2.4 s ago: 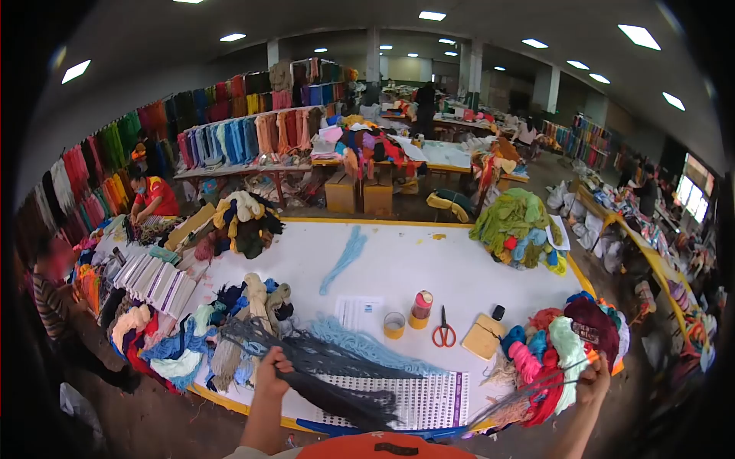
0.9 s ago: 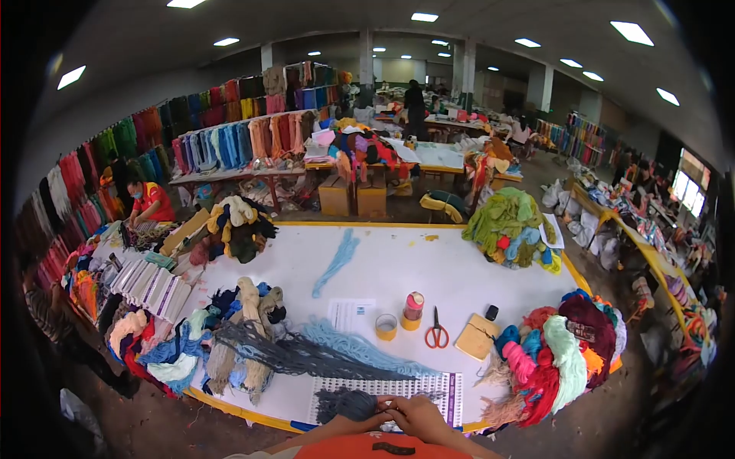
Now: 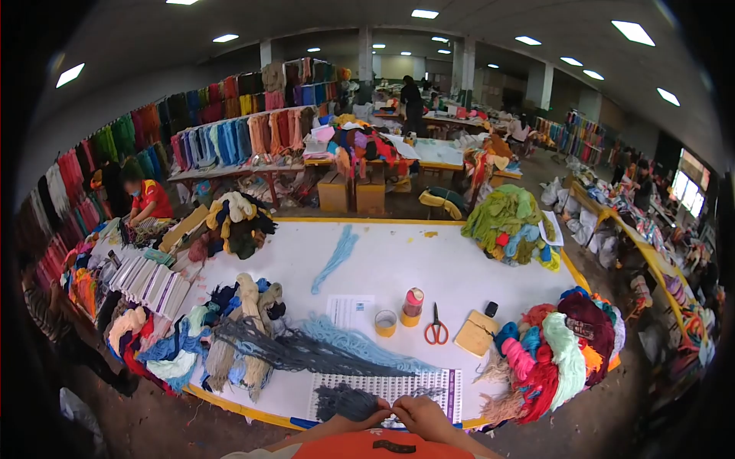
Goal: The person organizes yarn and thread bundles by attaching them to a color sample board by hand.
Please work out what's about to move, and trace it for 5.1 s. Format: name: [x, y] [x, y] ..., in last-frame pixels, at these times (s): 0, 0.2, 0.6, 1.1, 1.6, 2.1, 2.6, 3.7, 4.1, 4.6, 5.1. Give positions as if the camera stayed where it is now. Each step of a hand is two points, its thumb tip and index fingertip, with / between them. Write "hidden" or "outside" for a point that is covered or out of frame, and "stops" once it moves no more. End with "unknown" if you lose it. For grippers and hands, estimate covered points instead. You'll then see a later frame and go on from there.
dark blue-gray yarn skein: [348, 403] [348, 402] [347, 401] [348, 402] [356, 396] [374, 373] [380, 368] [394, 361] [395, 366] [378, 359] [364, 381]
thin blue-gray yarn strands: hidden hidden hidden hidden [432, 375] [489, 362] [481, 372] [477, 364] [421, 361] [385, 340] [367, 337]
left hand: [389, 415]/[390, 413] [388, 412]/[387, 412] [387, 408]/[385, 412] [387, 409]/[386, 419] [326, 360]/[335, 364] [410, 365]/[414, 367] [426, 367]/[425, 371] [431, 364]/[433, 367] [405, 355]/[404, 358] [368, 327]/[371, 335] [354, 363]/[359, 367]
right hand: [395, 411]/[398, 409] [395, 411]/[397, 409] [394, 413]/[395, 410] [394, 413]/[394, 410] [502, 377]/[499, 377] [464, 366]/[464, 366] [433, 370]/[433, 370] [434, 371]/[433, 365] [433, 366]/[433, 366] [432, 367]/[432, 365] [447, 377]/[454, 372]

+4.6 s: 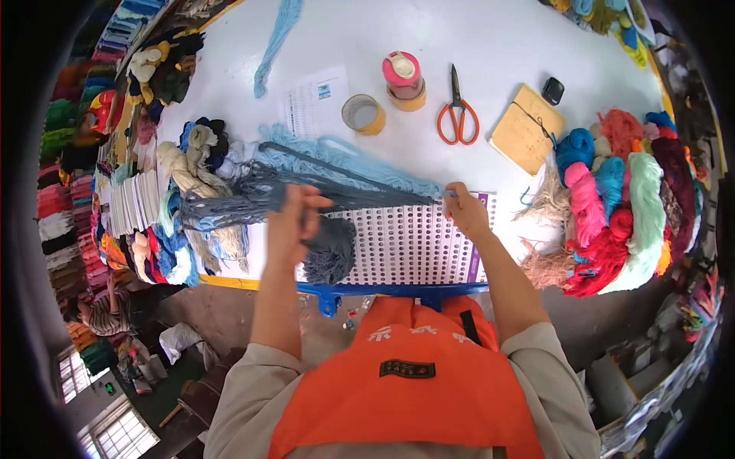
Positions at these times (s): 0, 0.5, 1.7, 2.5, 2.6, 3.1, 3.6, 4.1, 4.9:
dark blue-gray yarn skein: [326, 244] [297, 318] [265, 360] [273, 350] [273, 350] [280, 351] [234, 397] [232, 422] [227, 408]
thin blue-gray yarn strands: [350, 174] [336, 168] stops
left hand: [293, 186]/[311, 188] [270, 296]/[284, 294] [236, 343]/[248, 342] [252, 340]/[266, 338] [252, 340]/[265, 339] [263, 341]/[277, 339] [197, 377]/[213, 370] [216, 437]/[237, 432] [219, 415]/[242, 417]
right hand: [448, 201]/[450, 193] [462, 262]/[476, 252] unknown

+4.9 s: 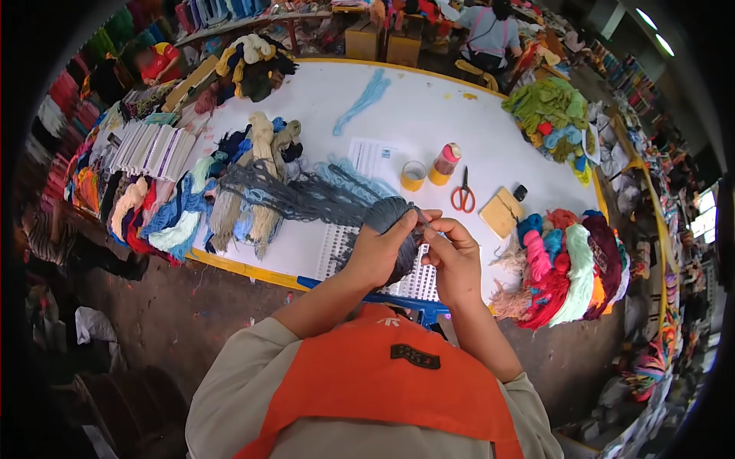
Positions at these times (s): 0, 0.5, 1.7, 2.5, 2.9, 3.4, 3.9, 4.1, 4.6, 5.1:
dark blue-gray yarn skein: [393, 229] [394, 238] [413, 220] [375, 220] [397, 221] [403, 223] [418, 217] [421, 218] [413, 213] [425, 208]
thin blue-gray yarn strands: hidden hidden hidden [519, 275] [506, 263] [505, 266] [505, 261] [503, 257] [432, 212] [412, 209]
left hand: [411, 212]/[427, 220] [403, 206]/[435, 217] [434, 210]/[440, 214] [392, 212]/[396, 215] [452, 231]/[452, 238] [451, 243]/[448, 245] [454, 234]/[451, 238] [463, 241]/[463, 241] [405, 185]/[402, 187] [435, 199]/[442, 205]
right hand: [432, 230]/[429, 227] [427, 239]/[425, 232] [454, 227]/[451, 225] [542, 257]/[537, 254] [461, 239]/[461, 239] [464, 241]/[465, 235] [464, 241]/[463, 235] [463, 242]/[462, 236] [463, 236]/[462, 237] [456, 235]/[459, 232]

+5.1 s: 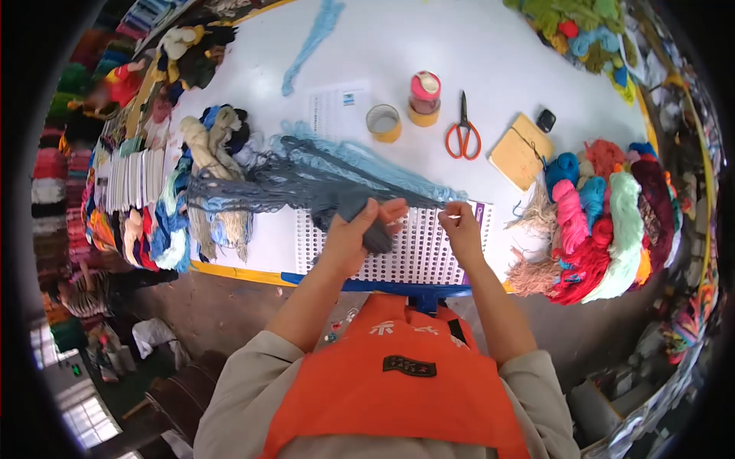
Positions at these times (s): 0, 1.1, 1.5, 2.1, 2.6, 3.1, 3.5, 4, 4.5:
dark blue-gray yarn skein: [358, 220] [301, 319] [300, 321] [313, 300] [324, 232] [374, 204] [387, 201] [398, 193] [400, 204]
thin blue-gray yarn strands: hidden hidden hidden [412, 299] [547, 272] [528, 255] [530, 256] [530, 252] [456, 204]
left hand: [372, 202]/[389, 204] [301, 309]/[357, 303] [311, 322]/[358, 309] [289, 256]/[305, 259] [347, 210]/[360, 208] [458, 210]/[457, 216] [460, 209]/[459, 213] [457, 200]/[456, 206] [441, 200]/[438, 206]
right hand: [442, 216]/[449, 208] [350, 324]/[349, 318] [347, 324]/[347, 319] [495, 298]/[489, 298] [583, 241]/[581, 231] [471, 207]/[472, 205] stops

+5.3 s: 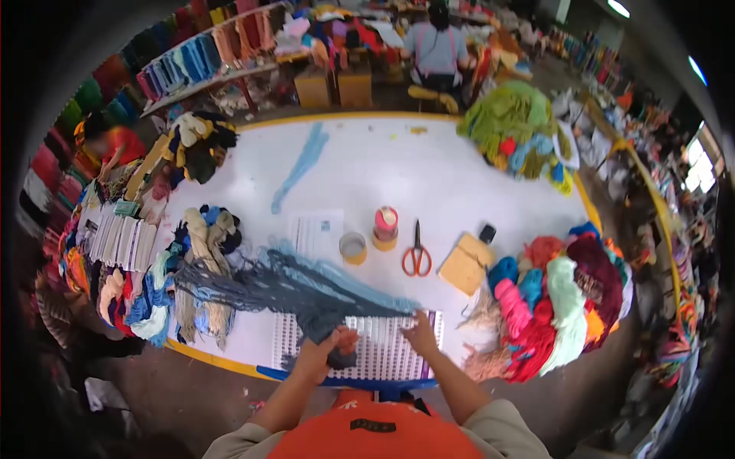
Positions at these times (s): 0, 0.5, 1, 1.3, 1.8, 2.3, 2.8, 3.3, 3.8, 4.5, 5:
dark blue-gray yarn skein: [326, 333] [288, 382] [287, 390] [282, 391] [283, 390] [287, 385] [287, 348] [330, 320] [349, 313] [365, 308] [359, 309]
thin blue-gray yarn strands: hidden hidden hidden hidden hidden hidden [434, 348] [493, 349] [479, 335] stops
left hand: [335, 333]/[344, 329] [320, 370]/[333, 357] [293, 384]/[322, 378] [294, 388]/[315, 384] [277, 383]/[320, 376] [300, 385]/[322, 375] [229, 311]/[228, 315] [392, 320]/[398, 322] [420, 318]/[417, 321] [413, 308]/[412, 315] [427, 319]/[426, 317]
right hand: [401, 330]/[415, 310] [334, 370]/[335, 365] [318, 395]/[317, 391] [318, 396]/[315, 393] [314, 392]/[314, 387] [331, 385]/[328, 384] [523, 334]/[518, 336] [450, 320]/[449, 319] [430, 314]/[432, 312] [430, 315]/[431, 315] [428, 320]/[429, 315]

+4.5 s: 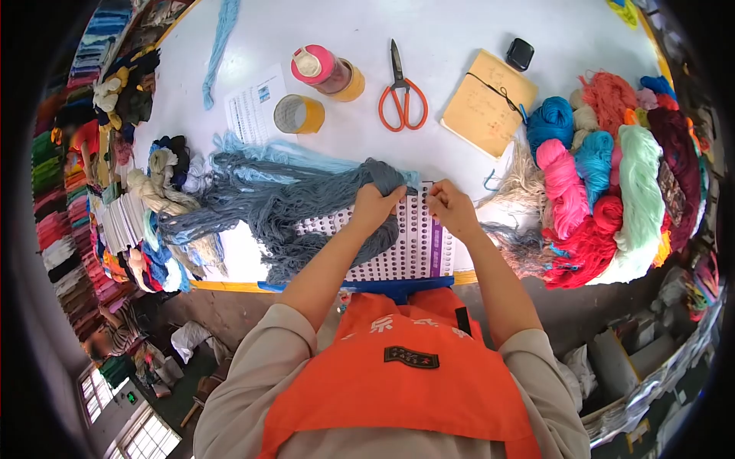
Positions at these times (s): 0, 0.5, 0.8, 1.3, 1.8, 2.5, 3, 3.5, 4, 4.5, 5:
dark blue-gray yarn skein: [327, 207] [318, 212] [312, 226] [243, 271] [240, 368] [239, 436] [302, 426] [317, 427] [329, 418] [297, 417] [315, 445]
thin blue-gray yarn strands: [505, 235] [504, 238] [391, 195] [317, 176] hidden hidden hidden hidden hidden hidden hidden
left hand: [402, 190]/[402, 200] [425, 208]/[424, 203] [352, 193]/[353, 199] [204, 246]/[224, 243] [251, 404]/[291, 410] outside [304, 412]/[289, 385] [340, 438]/[335, 426] [335, 449]/[326, 446] outside [296, 445]/[299, 439]
right hand: [430, 199]/[433, 197] [427, 208]/[430, 197] [420, 207]/[432, 198] [414, 209]/[428, 197] [262, 367]/[252, 357] [289, 395]/[278, 389] [333, 453]/[323, 455] [326, 430]/[313, 419] [323, 397]/[327, 380] [407, 356]/[418, 340] [366, 381]/[366, 373]

